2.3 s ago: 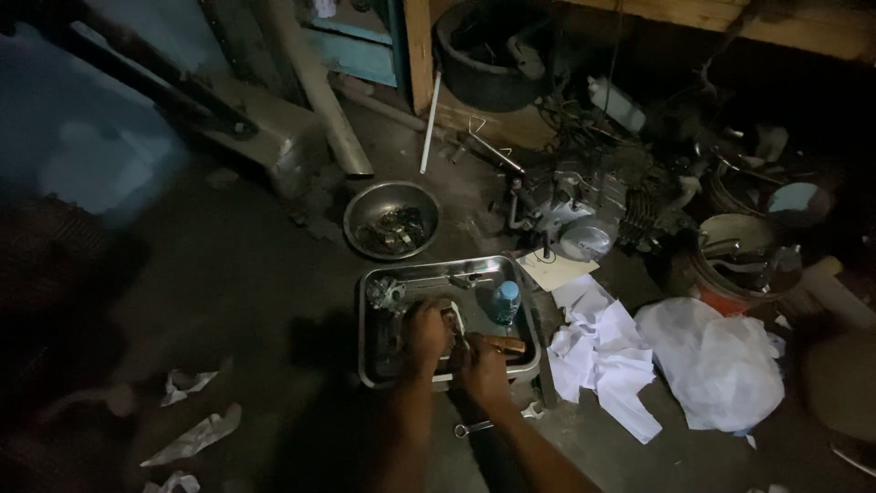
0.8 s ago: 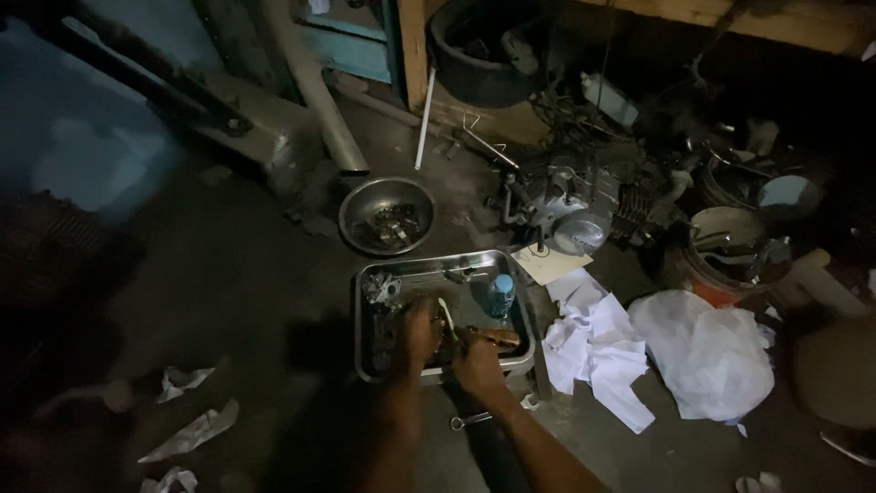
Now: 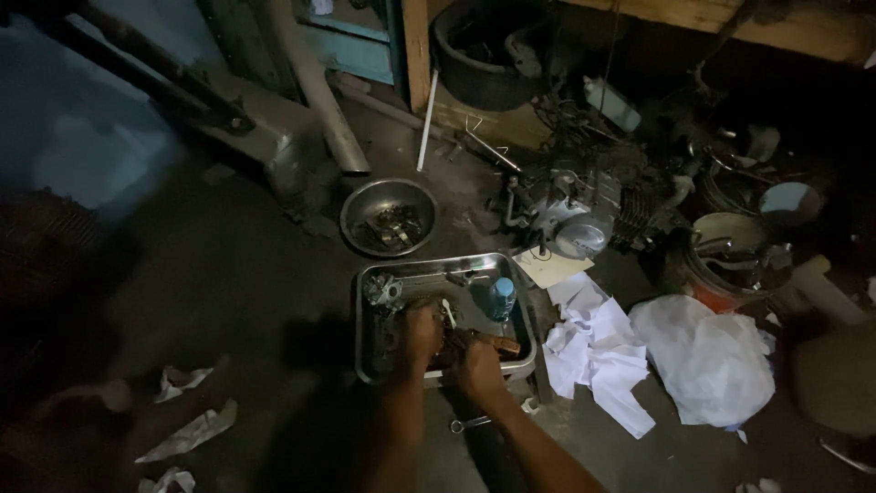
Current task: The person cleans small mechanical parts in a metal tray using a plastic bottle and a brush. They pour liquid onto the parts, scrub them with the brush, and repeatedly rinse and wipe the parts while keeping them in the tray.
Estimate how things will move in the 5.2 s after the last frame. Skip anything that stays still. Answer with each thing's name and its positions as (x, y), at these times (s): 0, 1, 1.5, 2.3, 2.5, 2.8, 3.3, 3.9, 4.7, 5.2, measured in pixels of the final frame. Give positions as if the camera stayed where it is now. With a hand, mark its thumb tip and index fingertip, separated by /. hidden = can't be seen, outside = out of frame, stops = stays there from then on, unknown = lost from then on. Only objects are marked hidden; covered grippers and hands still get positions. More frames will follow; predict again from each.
right hand: (448, 354)/(457, 356) (467, 349)/(465, 333) (466, 346)/(470, 349) (477, 341)/(478, 336) (470, 341)/(477, 333) (459, 341)/(466, 343) (467, 347)/(472, 336) (454, 351)/(457, 333) (466, 354)/(475, 342) (448, 350)/(457, 337)

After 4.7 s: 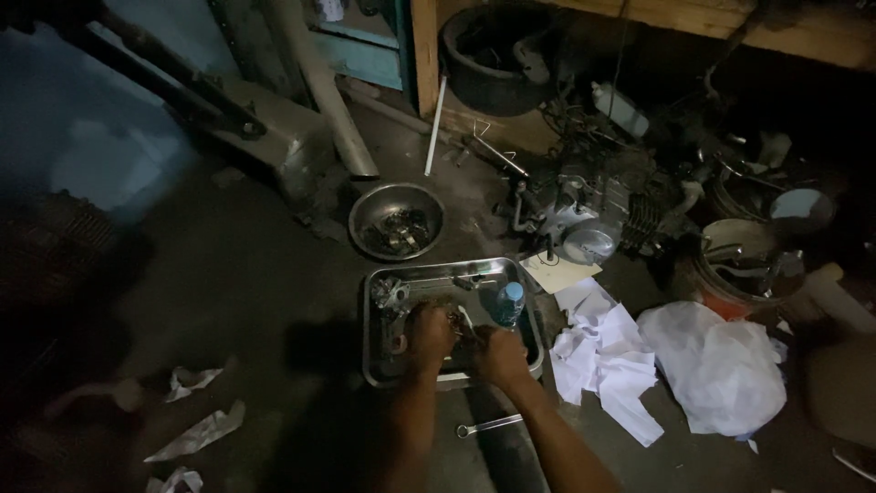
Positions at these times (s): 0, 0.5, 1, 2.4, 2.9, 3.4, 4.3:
right hand: (472, 355)/(480, 343) (454, 351)/(462, 338) (454, 352)/(458, 339) (464, 347)/(464, 337) (469, 353)/(470, 339) (458, 356)/(461, 349) (469, 362)/(470, 349)

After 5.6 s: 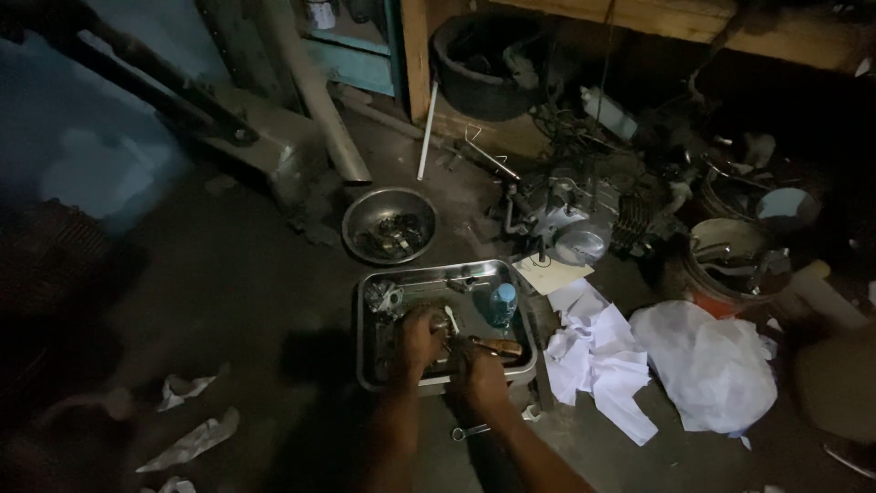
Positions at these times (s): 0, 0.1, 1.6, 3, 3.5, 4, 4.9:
right hand: (456, 368)/(453, 340) (457, 362)/(453, 339) (458, 359)/(456, 346) (456, 367)/(456, 345) (455, 346)/(454, 338) (463, 346)/(465, 331) (457, 351)/(456, 338)

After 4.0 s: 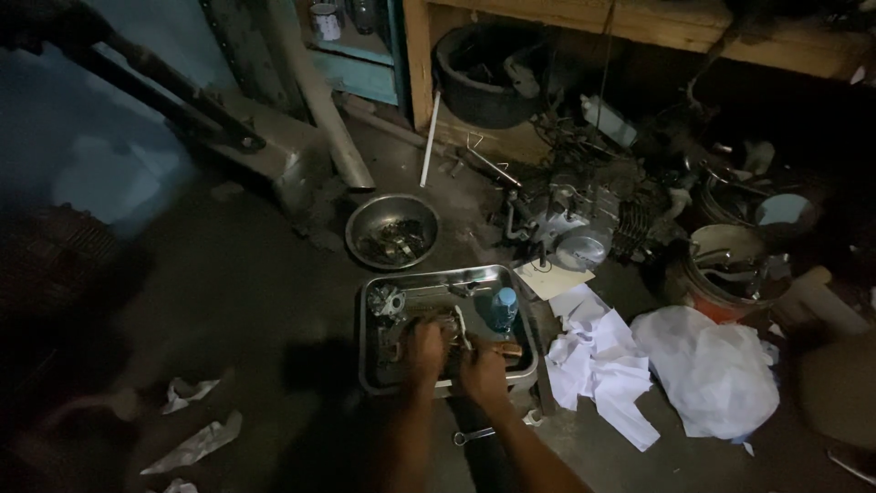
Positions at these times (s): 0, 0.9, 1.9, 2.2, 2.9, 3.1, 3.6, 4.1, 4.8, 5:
right hand: (464, 350)/(466, 335) (458, 355)/(457, 342) (450, 348)/(453, 342) (443, 350)/(450, 352) (452, 345)/(455, 341) (450, 345)/(455, 340) (443, 356)/(450, 348) (453, 348)/(463, 344) (461, 345)/(462, 338) (470, 353)/(464, 337)

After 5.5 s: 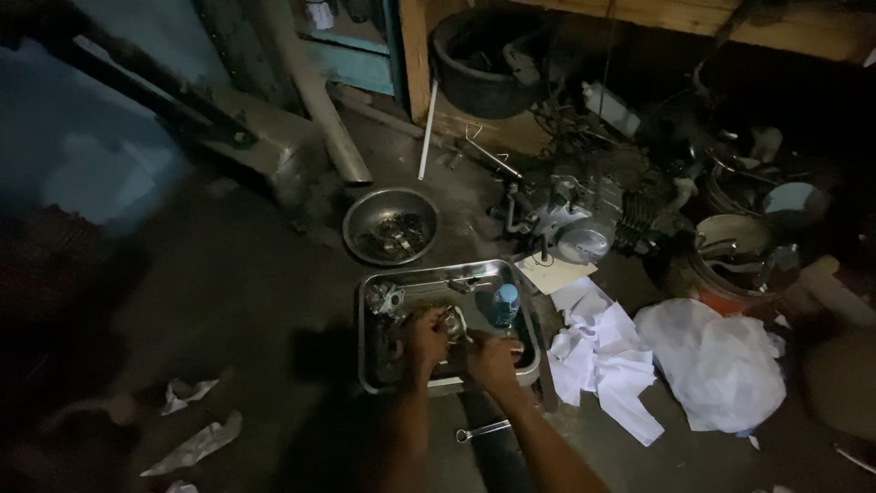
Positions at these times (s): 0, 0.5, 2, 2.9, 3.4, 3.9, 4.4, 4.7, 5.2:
right hand: (462, 343)/(469, 337) (456, 364)/(459, 358) (465, 347)/(464, 339) (459, 354)/(458, 352) (451, 377)/(460, 365) (452, 373)/(459, 351) (460, 372)/(465, 355) (464, 360)/(464, 341) (461, 364)/(462, 348)

